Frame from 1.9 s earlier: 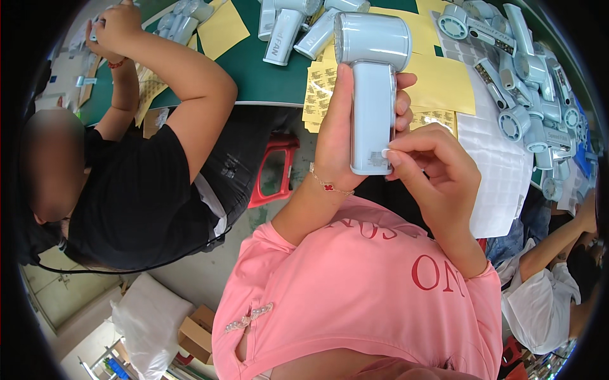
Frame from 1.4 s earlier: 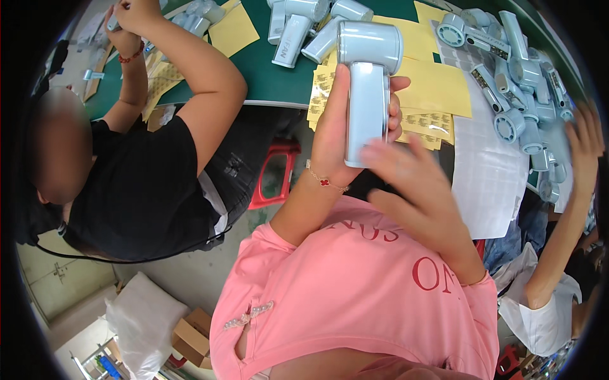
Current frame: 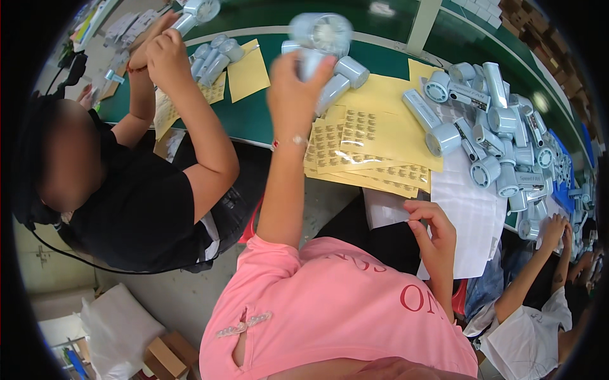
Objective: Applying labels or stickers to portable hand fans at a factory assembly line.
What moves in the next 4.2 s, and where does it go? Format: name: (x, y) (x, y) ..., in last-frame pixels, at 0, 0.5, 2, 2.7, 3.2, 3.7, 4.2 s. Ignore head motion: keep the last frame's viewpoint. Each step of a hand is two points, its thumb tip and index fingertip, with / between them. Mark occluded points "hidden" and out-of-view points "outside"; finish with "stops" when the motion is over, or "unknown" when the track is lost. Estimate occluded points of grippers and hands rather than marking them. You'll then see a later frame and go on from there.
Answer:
light blue hand fan: (317, 49) (267, 74) (268, 84) stops
light blue hand fan: (430, 122) (430, 122) (358, 111) (354, 110) (351, 105) (350, 124) (364, 142)
small clear printed sticker: hidden hidden hidden hidden (384, 159) (390, 189) (378, 176)
left hand: (324, 59)/(306, 58) (282, 72)/(253, 86) (366, 114)/(356, 127) (363, 115)/(349, 133) (360, 107)/(347, 127) (343, 104)/(382, 126) (354, 120)/(388, 133)
right hand: (412, 221)/(413, 218) (422, 217)/(424, 215) (390, 138)/(392, 137) (379, 138)/(381, 136) (390, 162)/(391, 160) (402, 185)/(399, 179) (392, 168)/(387, 163)

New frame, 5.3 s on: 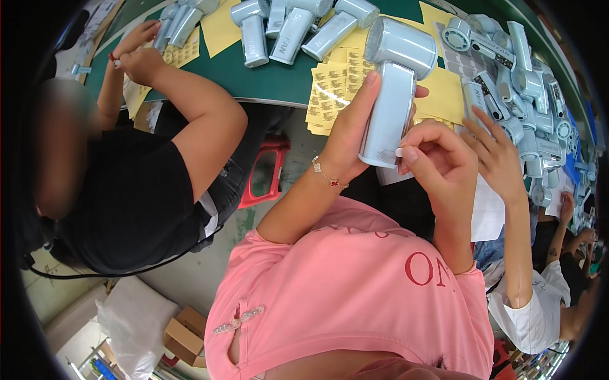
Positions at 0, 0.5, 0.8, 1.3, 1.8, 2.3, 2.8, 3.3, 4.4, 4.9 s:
light blue hand fan: (393, 91) (395, 93) (395, 92) (393, 84) (406, 17) (401, 24) stops
light blue hand fan: (476, 106) (476, 106) (476, 106) (476, 106) (476, 106) (522, 148) (417, 61) (364, 59) (360, 31) (411, 62)
left hand: (369, 67)/(419, 88) (366, 67)/(418, 89) (364, 67)/(419, 90) (363, 64)/(411, 83) (402, 35)/(390, 12) (472, 108)/(493, 112) (370, 53)/(390, 61) (351, 66)/(360, 68) (350, 29)/(360, 37) (400, 75)/(388, 85)
right hand: (407, 152)/(405, 140) (405, 153)/(403, 140) (403, 151)/(402, 141) (391, 179)/(399, 169) (488, 168)/(489, 163) (505, 193)/(506, 189) (446, 123)/(445, 120) (431, 126)/(432, 123) (407, 109)/(408, 104) (425, 88)/(423, 85)

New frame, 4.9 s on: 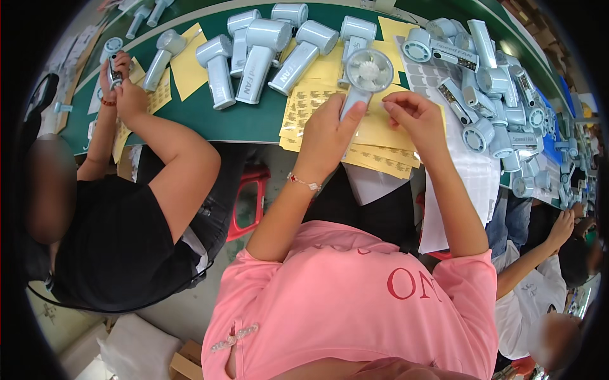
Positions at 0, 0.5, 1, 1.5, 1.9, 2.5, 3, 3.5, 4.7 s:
light blue hand fan: (359, 97) (351, 97) (357, 96) (351, 87) (352, 105) (350, 107) (345, 108) (344, 114) (312, 2)
small clear printed sticker: hidden hidden (365, 117) (378, 171) (351, 169) (345, 170) (343, 169) (354, 174) hidden
left hand: (359, 102)/(351, 112) (357, 103)/(342, 105) (358, 103)/(343, 110) (343, 85)/(352, 99) (317, 86)/(374, 104) (314, 88)/(370, 102) (303, 92)/(364, 101) (306, 101)/(363, 114) (322, 8)/outside
right hand: (387, 108)/(386, 105) (379, 114)/(377, 111) (372, 116)/(375, 115) (391, 172)/(389, 166) (368, 166)/(363, 156) (363, 168)/(360, 160) (356, 166)/(356, 158) (364, 170)/(364, 162) (438, 180)/(436, 176)

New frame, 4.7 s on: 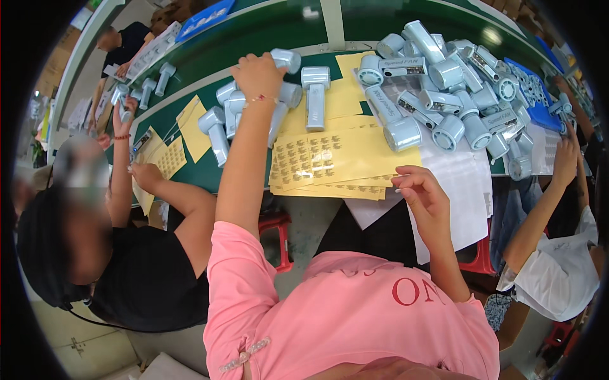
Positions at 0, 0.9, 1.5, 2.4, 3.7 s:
light blue hand fan: (273, 65) (281, 76) stops
light blue hand fan: (392, 118) (374, 79) (321, 147) (300, 138) (312, 159)
small clear printed sticker: hidden hidden hidden (355, 187) (317, 208)
left hand: (284, 66)/(265, 61) (368, 109)/(359, 93) (324, 141)/(323, 154) (287, 130)/(318, 134) (284, 142)/(332, 136)
right hand: (403, 188)/(400, 185) (440, 186)/(442, 184) (344, 140)/(346, 138) (364, 182)/(363, 177) (329, 203)/(325, 197)

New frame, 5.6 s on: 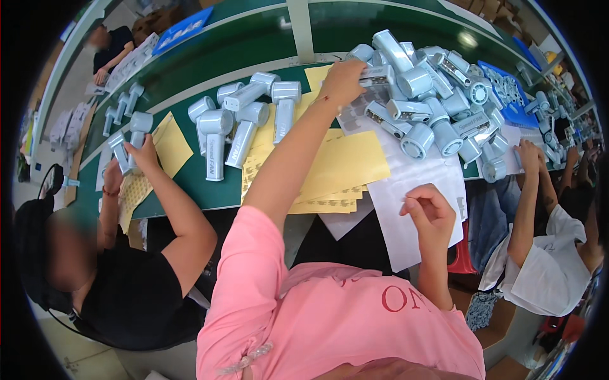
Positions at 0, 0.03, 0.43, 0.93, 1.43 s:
light blue hand fan: (371, 76) (368, 77) (346, 177) (275, 188) (252, 175)
left hand: (359, 90)/(362, 69) (360, 92)/(362, 70) (343, 173)/(342, 146) (248, 183)/(290, 179) (262, 167)/(272, 169)
right hand: (403, 201)/(404, 196) (409, 199)/(411, 194) (360, 154)/(362, 142) (269, 245)/(250, 240) (309, 175)/(309, 172)

